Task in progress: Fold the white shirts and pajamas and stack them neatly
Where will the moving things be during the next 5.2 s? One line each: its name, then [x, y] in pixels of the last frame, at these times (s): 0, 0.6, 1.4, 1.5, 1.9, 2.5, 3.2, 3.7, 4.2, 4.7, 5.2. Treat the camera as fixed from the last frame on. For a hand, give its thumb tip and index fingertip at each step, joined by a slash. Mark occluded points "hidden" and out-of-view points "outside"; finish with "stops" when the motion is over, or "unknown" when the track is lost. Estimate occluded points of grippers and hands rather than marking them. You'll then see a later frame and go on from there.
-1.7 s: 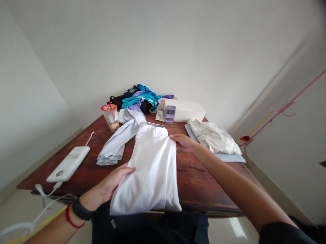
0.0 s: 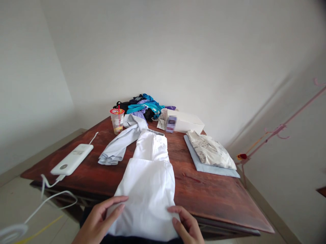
white collared shirt: [149, 183] [148, 181] [148, 179] [149, 178] [149, 180] [154, 180] [157, 164] [157, 165] [157, 163] [156, 166] [156, 166]
left hand: [123, 206]/[124, 199] [139, 167]/[142, 159] [122, 182]/[137, 179] [112, 194]/[134, 184] [122, 192]/[139, 185] unknown
right hand: [174, 218]/[167, 213] [167, 171]/[164, 163] [182, 209]/[164, 184] [178, 215]/[163, 185] [168, 212]/[157, 186] [175, 224]/[168, 186] [171, 159]/[168, 159] [172, 153]/[176, 147] [166, 150]/[169, 140] [155, 156]/[155, 146] [157, 153]/[160, 146]

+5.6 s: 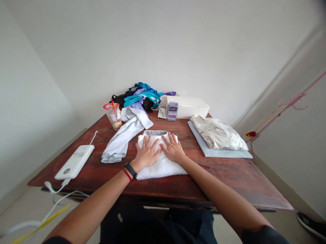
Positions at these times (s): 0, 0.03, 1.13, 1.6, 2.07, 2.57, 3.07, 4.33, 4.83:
white collared shirt: [161, 157] [161, 157] [160, 155] [160, 155] [160, 154] [162, 152] [162, 163] [220, 128] [221, 132]

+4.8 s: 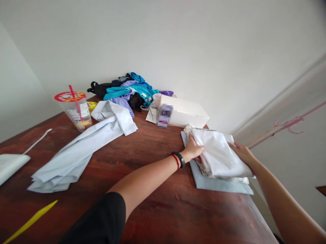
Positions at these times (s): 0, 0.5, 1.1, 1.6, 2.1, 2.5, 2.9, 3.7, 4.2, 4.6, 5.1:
left hand: [207, 148]/[193, 133] [204, 143]/[192, 129] [166, 163]/[170, 161] [142, 167]/[148, 168] [144, 172]/[149, 172] [146, 176]/[151, 176] [148, 175]/[146, 178] [148, 169]/[150, 172] [147, 171]/[150, 175] [147, 173]/[148, 177] [145, 167]/[148, 170]
right hand: [226, 143]/[226, 146] [229, 141]/[230, 141] [200, 146]/[198, 136] [153, 171]/[147, 169] [155, 169]/[150, 168] [155, 170]/[151, 172] [152, 180]/[146, 175] [153, 181]/[147, 175] [152, 181]/[148, 178] [152, 180]/[149, 178] [155, 179]/[145, 172]

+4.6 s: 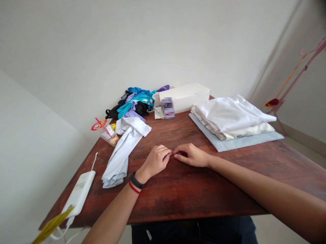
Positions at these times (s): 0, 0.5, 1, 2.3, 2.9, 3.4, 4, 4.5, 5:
white short-sleeved collared shirt: [124, 147] [124, 147] [124, 147] [144, 148] [170, 184] [172, 189] [176, 192] [171, 197] [168, 193]
left hand: [170, 154]/[172, 157] [166, 151]/[170, 152] [158, 145]/[161, 146] [163, 160]/[165, 152] [161, 168]/[172, 167] [160, 149]/[165, 153] [163, 153]/[167, 158] [164, 155]/[162, 159] unknown
right hand: [175, 157]/[173, 157] [175, 153]/[167, 153] [175, 155]/[166, 150] [175, 147]/[173, 145] [179, 143]/[180, 134] [178, 144]/[181, 142] [172, 160]/[174, 160] [187, 202]/[181, 198] [197, 208]/[176, 218]

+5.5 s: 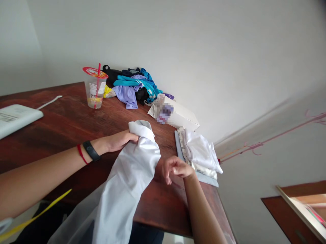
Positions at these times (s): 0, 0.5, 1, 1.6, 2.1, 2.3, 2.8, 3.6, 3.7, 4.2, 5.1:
white short-sleeved collared shirt: [125, 182] [126, 185] [124, 175] [131, 177] [128, 176] [127, 175] [128, 173] [140, 166] [137, 169] [131, 175] [131, 175]
right hand: [172, 168]/[165, 175] [166, 153]/[164, 143] [173, 142]/[171, 143] [177, 143]/[173, 141] [171, 146]/[166, 145] [171, 147]/[166, 144] [169, 155]/[164, 156] [192, 152]/[188, 153] [186, 151]/[182, 152] [170, 160]/[169, 148] [166, 156]/[163, 151]

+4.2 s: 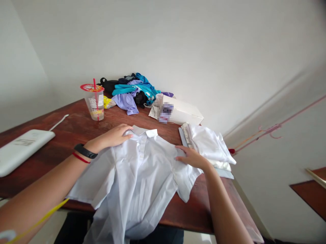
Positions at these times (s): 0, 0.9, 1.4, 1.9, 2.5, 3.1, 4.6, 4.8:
left hand: [134, 135]/[135, 130] [135, 143]/[135, 133] [134, 143]/[135, 133] [139, 142]/[141, 134] [146, 169]/[158, 153] unknown
right hand: [176, 158]/[174, 147] [172, 155]/[169, 150] [172, 153]/[170, 150] [169, 152]/[167, 145] [145, 177]/[144, 157] [146, 177]/[145, 155] [146, 177]/[144, 156] [151, 168]/[146, 157]

